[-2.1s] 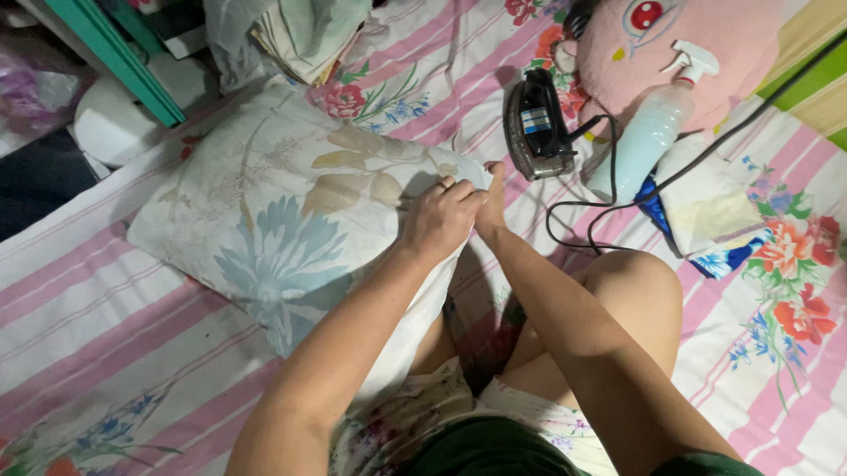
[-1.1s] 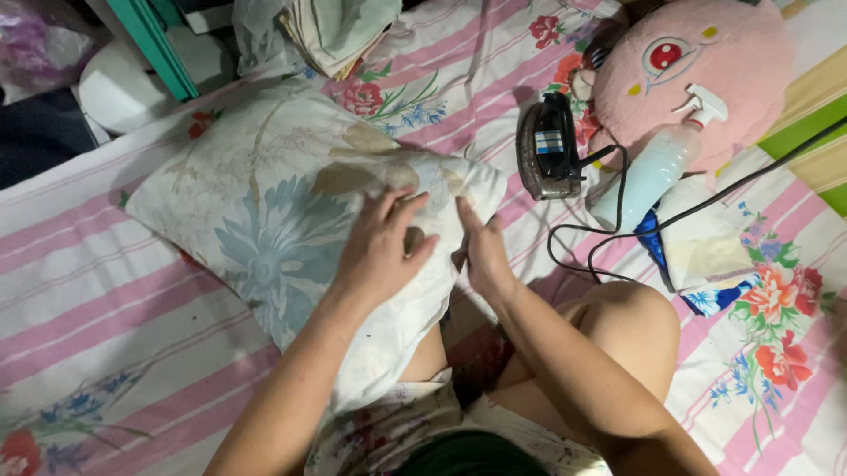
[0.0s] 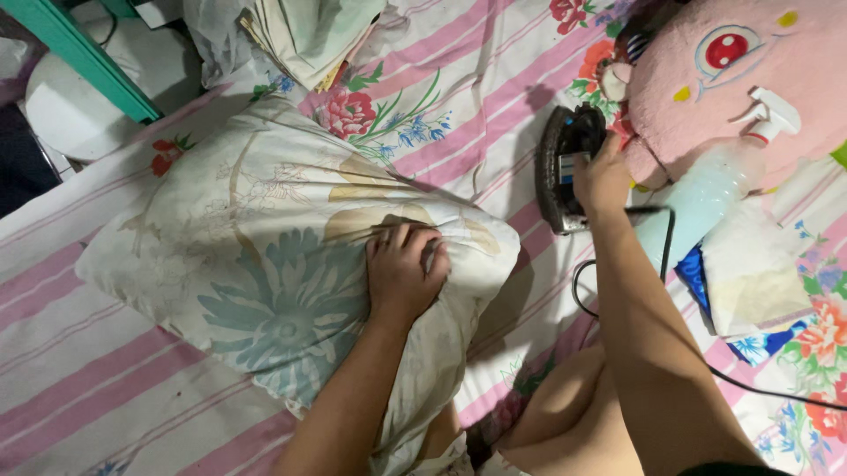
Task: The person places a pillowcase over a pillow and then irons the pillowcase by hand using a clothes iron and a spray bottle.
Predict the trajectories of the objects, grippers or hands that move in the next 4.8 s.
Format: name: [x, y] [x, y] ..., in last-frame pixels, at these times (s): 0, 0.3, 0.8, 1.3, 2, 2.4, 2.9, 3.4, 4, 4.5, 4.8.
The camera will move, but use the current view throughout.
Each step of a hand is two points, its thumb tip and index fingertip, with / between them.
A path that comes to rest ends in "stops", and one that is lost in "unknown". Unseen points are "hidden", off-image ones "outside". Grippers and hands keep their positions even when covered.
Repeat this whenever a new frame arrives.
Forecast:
white pillow with blue flower print: [298, 258] [295, 266] [301, 268] [285, 298] [267, 323] outside outside outside hidden hidden hidden
black clothes iron: [569, 169] [534, 235] [596, 161] [598, 171] stops
left hand: [443, 248]/[436, 237] [441, 250]/[434, 240] [440, 254]/[436, 245] [455, 292]/[456, 285] [235, 342]/[231, 321] outside [169, 459]/[99, 468] [490, 372]/[493, 357] [532, 384]/[578, 357] [575, 405]/[587, 350] [593, 411]/[598, 358]
right hand: [575, 151]/[608, 129] [535, 229]/[543, 220] [611, 133]/[633, 126] [492, 191]/[533, 152] [419, 305]/[442, 265] [222, 286]/[247, 206] [229, 358]/[233, 316] [732, 471]/[738, 459] outside outside outside

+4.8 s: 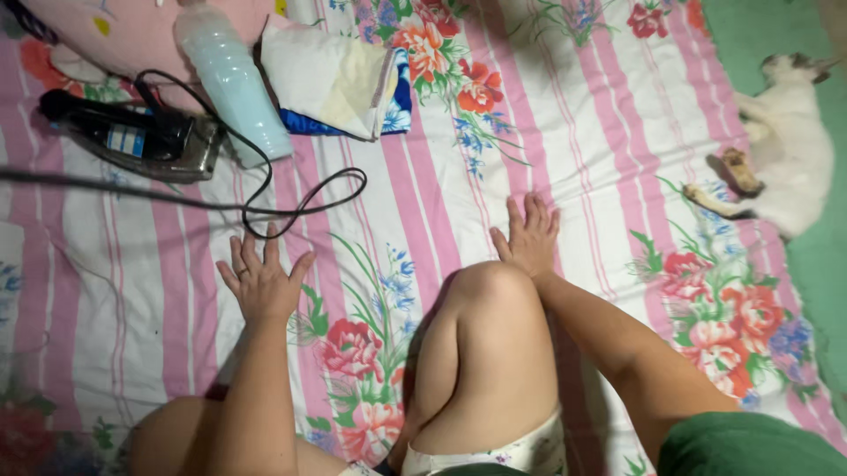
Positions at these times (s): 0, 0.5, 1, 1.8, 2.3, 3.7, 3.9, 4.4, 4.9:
plain white pillow: hidden outside outside outside outside [506, 317] [523, 317] [565, 336] [558, 413]
left hand: [310, 265]/[270, 238] [524, 206]/[512, 195] [694, 333]/[704, 312] outside outside [520, 298]/[513, 243] [539, 309]/[534, 255] [548, 334]/[552, 276] [579, 341]/[607, 298]
right hand: [492, 237]/[511, 205] [707, 345]/[744, 344] [739, 369]/[782, 374] [734, 373]/[778, 375] [725, 360]/[750, 366] [693, 329]/[718, 325] [701, 343]/[722, 349] outside [833, 372]/outside

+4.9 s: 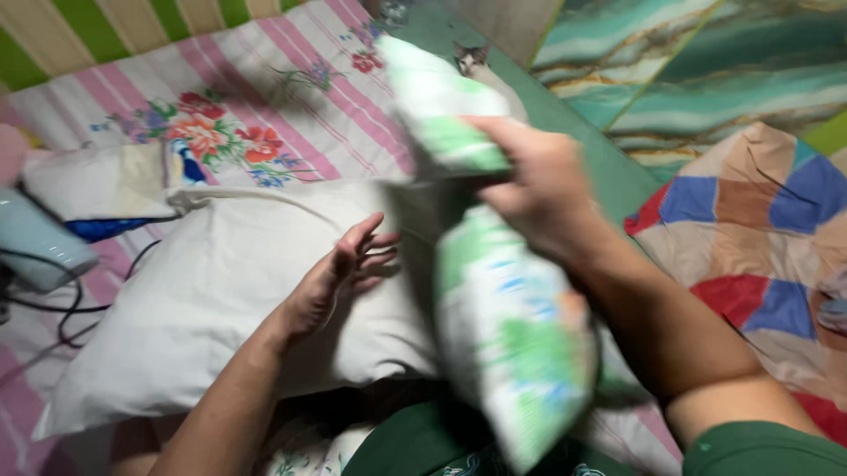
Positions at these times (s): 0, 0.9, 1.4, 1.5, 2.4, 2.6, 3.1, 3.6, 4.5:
green-and-white striped pillowcase: hidden [384, 292] [174, 239] [145, 206] [4, 182] [11, 147] [87, 180] [135, 192] [142, 196]
left hand: [344, 248]/[382, 222] [293, 290]/[296, 273] [91, 270]/[71, 236] outside [242, 185]/[213, 120] [212, 80]/[212, 61] [286, 275]/[259, 236] [344, 212]/[325, 219] [267, 171]/[256, 162]
right hand: [489, 184]/[464, 126] [478, 181]/[483, 175] [448, 28]/[452, 39] outside [323, 168]/[292, 88] [333, 103]/[307, 56] [344, 251]/[312, 227] [437, 185]/[447, 164] [456, 207]/[453, 156]

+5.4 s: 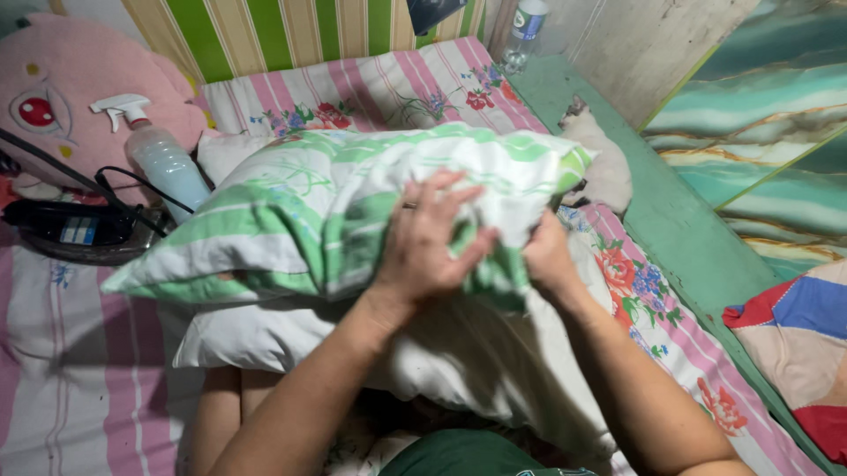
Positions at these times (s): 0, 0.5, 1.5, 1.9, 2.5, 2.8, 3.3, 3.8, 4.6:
green-and-white striped pillowcase: [357, 212] [312, 217] [292, 227] [327, 220] [293, 248] [299, 255] [311, 211] [263, 203] [326, 209]
green pillow with circle pattern: [572, 169] [510, 200] [463, 278] [491, 240] [456, 253] [460, 270] [432, 190] [397, 179] [457, 177]
left hand: [488, 236]/[472, 190] [330, 243]/[330, 234] [463, 162]/[454, 104] [389, 69]/[377, 67] [290, 159]/[280, 165] [346, 153]/[301, 107] [225, 43]/[225, 51] [273, 108]/[228, 72] [239, 130]/[237, 134]
right hand: [498, 233]/[504, 199] [562, 224]/[565, 194] [476, 223]/[487, 203] [581, 222]/[607, 215] [434, 171]/[450, 113] [384, 196]/[404, 159] [481, 130]/[473, 111] [452, 148]/[480, 40] [458, 151]/[472, 126]

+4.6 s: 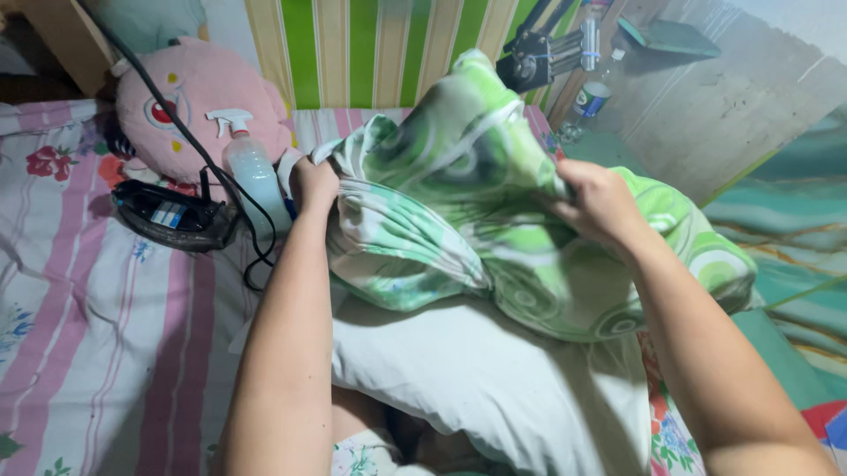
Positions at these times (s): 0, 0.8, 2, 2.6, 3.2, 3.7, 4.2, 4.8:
plain white pillow: [483, 370] [483, 370] [483, 370] [483, 370] [483, 370] [409, 395] [474, 391] [699, 308]
green-and-white striped pillowcase: [390, 238] [393, 315] [358, 320] hidden hidden hidden hidden hidden
green pillow with circle pattern: [543, 225] [494, 212] [449, 244] stops
left hand: [327, 157]/[324, 160] [400, 335]/[394, 318] [324, 355]/[340, 324] unknown
right hand: [535, 199]/[552, 177] [452, 188]/[466, 157] [356, 328]/[361, 278] outside [212, 414]/[223, 376] [326, 443]/[289, 372] [487, 308]/[476, 291] [805, 246]/[819, 261]

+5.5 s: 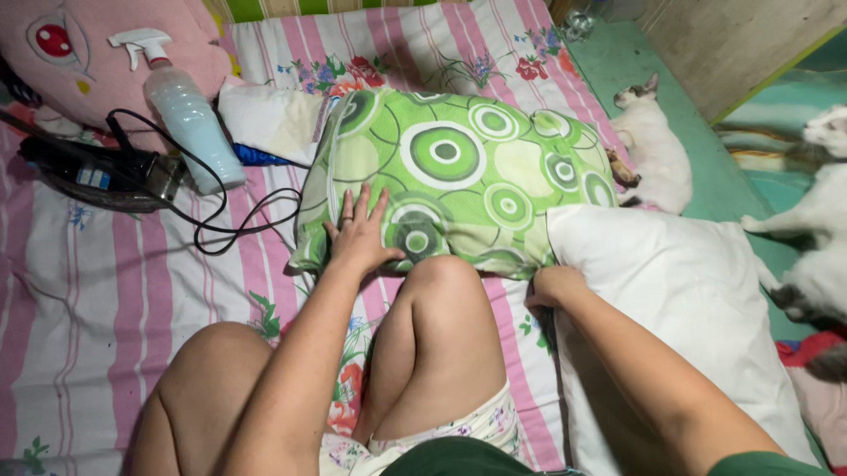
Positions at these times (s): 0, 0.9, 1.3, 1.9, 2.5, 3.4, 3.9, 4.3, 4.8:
green pillow with circle pattern: [450, 178] [464, 188] [451, 192] [225, 328] outside outside outside outside [1, 403]
left hand: [402, 259]/[383, 189] [400, 255]/[387, 187] [367, 245]/[380, 225] outside outside [40, 444]/[29, 441] outside [63, 322]/[4, 305] [63, 326]/[12, 310]
right hand: [529, 295]/[539, 285] [520, 301]/[526, 301] [516, 297]/[530, 298] [345, 246]/[325, 198] outside [208, 321]/[181, 301] [48, 339]/[25, 309] [126, 130]/[131, 84] [23, 181]/[1, 138]

